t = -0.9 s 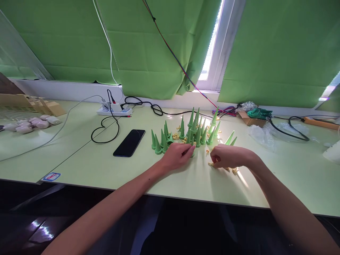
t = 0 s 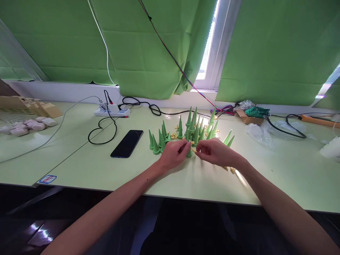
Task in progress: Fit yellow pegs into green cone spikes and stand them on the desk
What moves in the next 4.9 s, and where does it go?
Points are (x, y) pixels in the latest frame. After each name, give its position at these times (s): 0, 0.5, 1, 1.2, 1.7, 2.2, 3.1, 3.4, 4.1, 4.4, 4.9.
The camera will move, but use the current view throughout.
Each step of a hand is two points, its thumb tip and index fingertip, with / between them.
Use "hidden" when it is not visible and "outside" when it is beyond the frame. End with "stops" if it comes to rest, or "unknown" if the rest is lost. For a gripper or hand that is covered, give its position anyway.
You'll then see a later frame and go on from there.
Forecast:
green cone spike: (189, 150) (189, 150) (189, 150) (189, 148) (189, 146) (187, 142) (187, 143) (187, 143) (188, 143) (188, 144) (189, 146)
small yellow peg: (194, 152) (192, 147) (192, 143) (195, 140) (197, 137) (195, 140) (192, 143) (192, 143) (192, 142) (191, 143) hidden
left hand: (190, 144)/(182, 152) (190, 143)/(184, 151) (190, 143)/(185, 150) (188, 140)/(186, 143) (196, 149)/(187, 151) (192, 142)/(185, 150) (192, 140)/(181, 147) (192, 141)/(181, 147) (195, 148)/(188, 152) (192, 151)/(188, 154) (192, 152)/(188, 155)
right hand: (199, 154)/(202, 156) (194, 151)/(196, 152) (192, 144)/(196, 151) (195, 140)/(198, 146) (198, 137)/(200, 142) (197, 139)/(198, 145) (193, 144)/(198, 152) (193, 144)/(198, 152) (194, 143)/(199, 152) (193, 144)/(198, 152) (192, 143)/(195, 146)

